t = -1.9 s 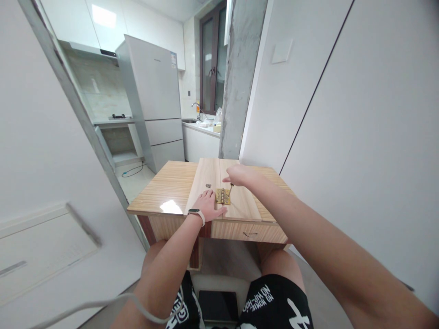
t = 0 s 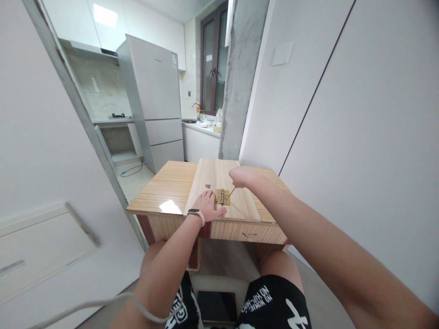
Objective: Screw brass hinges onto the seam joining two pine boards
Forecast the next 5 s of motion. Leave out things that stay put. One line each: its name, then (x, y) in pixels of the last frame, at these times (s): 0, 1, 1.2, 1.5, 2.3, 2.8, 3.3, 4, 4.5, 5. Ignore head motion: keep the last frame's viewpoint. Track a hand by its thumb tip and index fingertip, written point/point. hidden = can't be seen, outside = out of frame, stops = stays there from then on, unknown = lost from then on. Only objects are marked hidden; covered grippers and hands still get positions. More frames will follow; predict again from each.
yellow and black screwdriver: (235, 187) (232, 188) (230, 190) (228, 188) (213, 179) (227, 175) (232, 169) (226, 181) stops
left hand: (226, 208)/(219, 197) (226, 209)/(218, 197) (226, 209)/(218, 197) (226, 208)/(218, 196) (226, 207)/(217, 194) (226, 208)/(218, 196) (226, 208)/(218, 196) (226, 208)/(218, 197) (226, 208)/(218, 195) (222, 180)/(222, 169)
right hand: (237, 187)/(234, 182) (232, 192)/(236, 191) (229, 196)/(233, 196) (229, 194)/(231, 194) (211, 183)/(213, 182) (228, 177)/(231, 173) (235, 167)/(241, 162) (224, 182)/(226, 173) (221, 183)/(223, 173) (222, 183)/(221, 180)

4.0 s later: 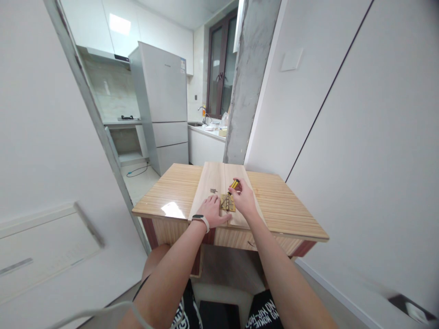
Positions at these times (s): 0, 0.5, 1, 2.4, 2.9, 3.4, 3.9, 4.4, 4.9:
left hand: (231, 215)/(223, 203) (232, 216)/(224, 202) (229, 187)/(229, 175) (233, 186)/(241, 180) (232, 186)/(237, 180) (226, 183)/(235, 177) (231, 185)/(235, 178) stops
right hand: (231, 189)/(232, 179) (227, 189)/(229, 180) (229, 190)/(228, 186) (227, 218)/(232, 202) stops

